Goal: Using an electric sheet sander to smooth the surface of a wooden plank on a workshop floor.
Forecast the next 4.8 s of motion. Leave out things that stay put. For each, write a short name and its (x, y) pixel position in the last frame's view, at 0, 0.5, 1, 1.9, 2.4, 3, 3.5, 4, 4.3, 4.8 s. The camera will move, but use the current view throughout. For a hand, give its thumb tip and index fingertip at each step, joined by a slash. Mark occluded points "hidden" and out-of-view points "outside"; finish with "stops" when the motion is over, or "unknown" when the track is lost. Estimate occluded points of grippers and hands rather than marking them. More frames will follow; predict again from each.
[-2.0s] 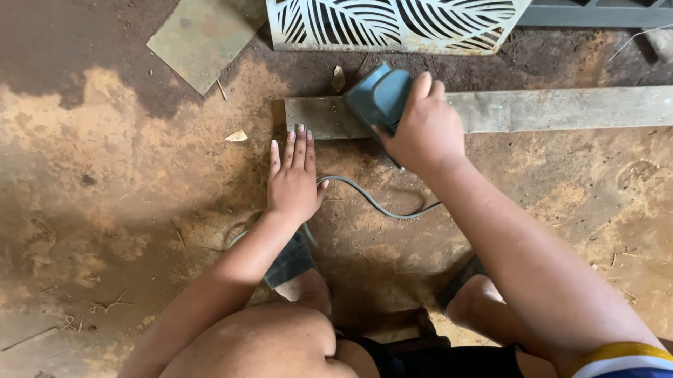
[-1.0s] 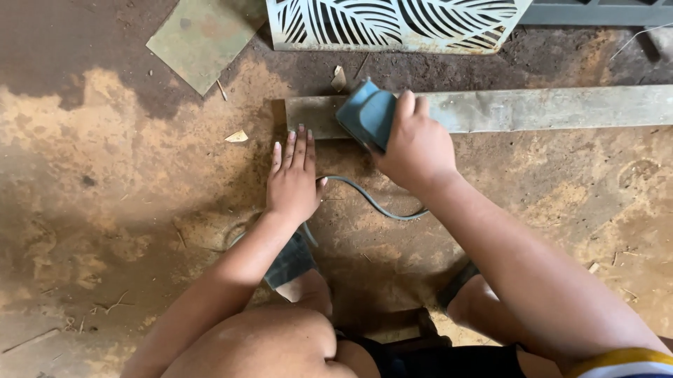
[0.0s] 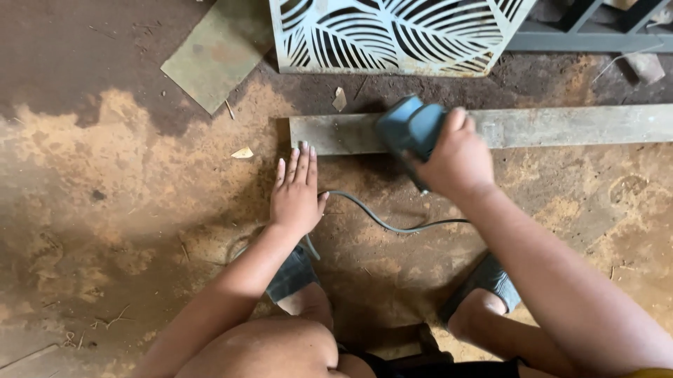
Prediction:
blue corded electric sheet sander: (421, 136) (391, 122) (447, 130) (450, 154) (411, 156) (417, 135) (421, 128) (422, 123) (409, 136) (407, 123)
right hand: (407, 164)/(456, 123) (383, 151)/(422, 106) (432, 148)/(483, 120) (437, 181)/(473, 145) (403, 188)/(424, 141) (417, 168)/(425, 120) (421, 157)/(427, 106) (415, 147)/(432, 103) (402, 164)/(411, 120) (395, 145)/(418, 102)

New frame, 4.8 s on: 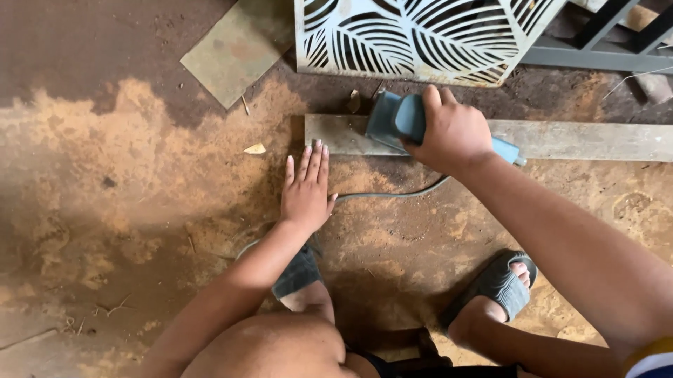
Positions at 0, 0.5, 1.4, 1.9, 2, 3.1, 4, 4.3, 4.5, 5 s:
blue corded electric sheet sander: (421, 126) (416, 136) (428, 129) (395, 135) (394, 137) (442, 131) (546, 177) (567, 175) (582, 174) (607, 172)
left hand: (334, 197)/(325, 151) (333, 198)/(325, 152) (332, 199)/(325, 152) (332, 198)/(324, 152) (331, 199)/(324, 151) (331, 198)/(324, 151) (341, 200)/(326, 157) (343, 209)/(352, 161) (376, 195)/(395, 153) (399, 200)/(408, 157)
right hand: (407, 147)/(432, 106) (399, 163)/(418, 118) (416, 154)/(452, 117) (388, 164)/(420, 124) (384, 164)/(417, 125) (431, 150)/(474, 120) (532, 193)/(575, 157) unknown

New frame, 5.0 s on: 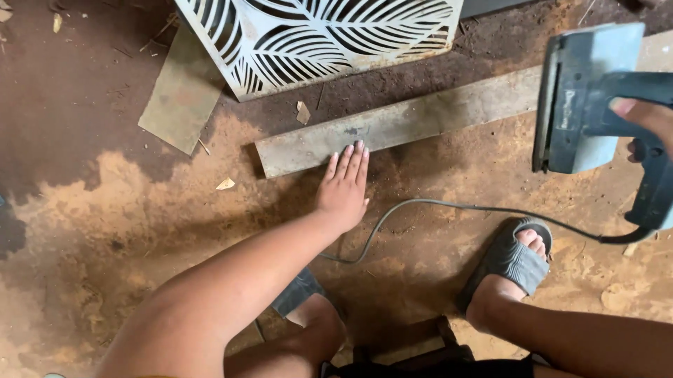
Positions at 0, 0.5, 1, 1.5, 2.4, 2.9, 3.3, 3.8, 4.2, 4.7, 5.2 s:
blue corded electric sheet sander: (599, 105) (522, 131) (390, 139) (341, 128) (289, 135) (279, 132) (275, 133) (270, 128) (286, 117) (266, 124) (277, 117)
left hand: (370, 196)/(366, 151) (318, 181)/(320, 136) (258, 199)/(268, 159) (258, 202)/(264, 155) (273, 220)/(272, 193) (285, 207)/(290, 177) (282, 201)/(293, 171) (282, 210)/(291, 173) (277, 210)/(291, 175) (284, 214)/(290, 174) (282, 212)/(289, 174)
right hand: (608, 103)/(621, 102) (517, 152)/(584, 104) (390, 167)/(386, 127) (340, 163)/(338, 109) (279, 158)/(277, 119) (269, 158)/(266, 115) (263, 153)/(259, 119) (258, 152)/(248, 113) (275, 141)/(279, 100) (254, 149)/(251, 108) (262, 142)/(267, 99)

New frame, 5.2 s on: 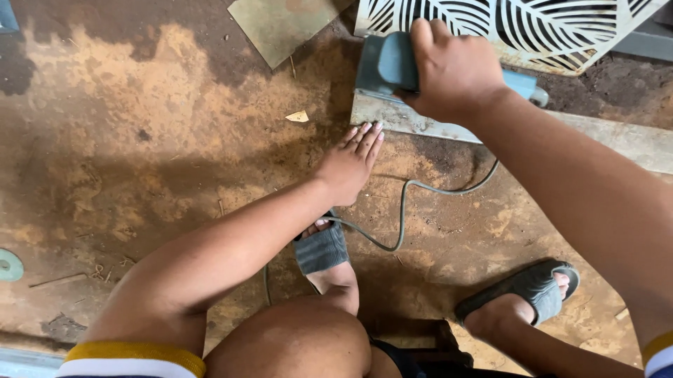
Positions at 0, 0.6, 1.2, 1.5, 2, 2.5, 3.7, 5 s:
blue corded electric sheet sander: (423, 71) (415, 64) (437, 70) (402, 64) (443, 76) (456, 78) (440, 79) (437, 80)
right hand: (392, 92)/(422, 48) (383, 88)/(411, 39) (409, 90)/(446, 41) (372, 85)/(399, 36) (414, 97)/(446, 53) (426, 100)/(462, 56) (411, 103)/(444, 58) (408, 100)/(453, 57)

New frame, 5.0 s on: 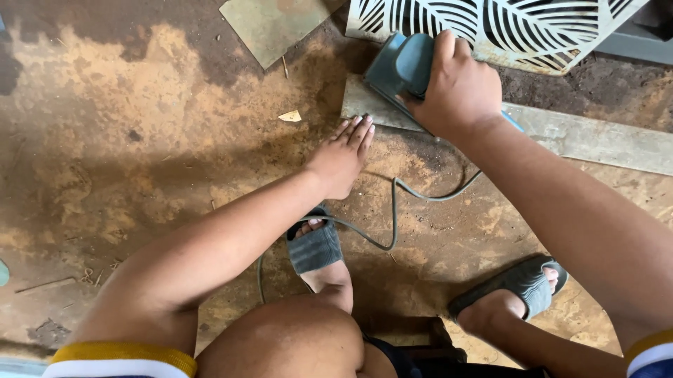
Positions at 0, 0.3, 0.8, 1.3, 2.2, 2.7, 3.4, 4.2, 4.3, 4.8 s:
blue corded electric sheet sander: (427, 79) (432, 89) (444, 79) (394, 65) (451, 73) (397, 62) (420, 72) (406, 76) (406, 77) (400, 72)
right hand: (399, 98)/(442, 56) (408, 109)/(441, 67) (421, 97)/(457, 57) (362, 89)/(384, 40) (426, 96)/(463, 53) (367, 89)/(392, 35) (394, 92)/(421, 48) (378, 97)/(398, 54) (376, 99)/(401, 55) (373, 90)/(394, 47)

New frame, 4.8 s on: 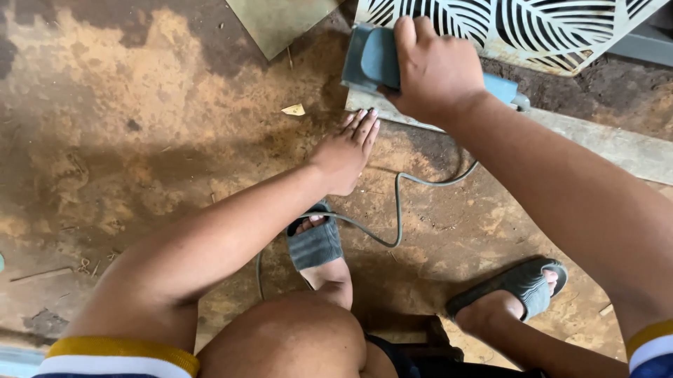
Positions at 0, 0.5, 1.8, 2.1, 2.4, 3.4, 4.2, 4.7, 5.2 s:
blue corded electric sheet sander: (408, 67) (408, 65) (471, 79) (442, 69) (430, 69) (400, 55) (422, 49) (453, 62) (495, 110)
left hand: (357, 164)/(378, 122) (358, 165)/(379, 124) (356, 166)/(379, 127) (354, 161)/(380, 126) (355, 165)/(379, 124) (361, 163)/(382, 120) (371, 171)/(382, 123) (367, 173)/(375, 125) (365, 170)/(368, 134)
right hand: (379, 85)/(403, 41) (379, 90)/(407, 40) (443, 97)/(492, 58) (416, 87)/(457, 44) (401, 90)/(438, 43) (369, 81)/(398, 16) (395, 71)/(425, 3) (425, 85)/(470, 34) (478, 129)/(514, 84)

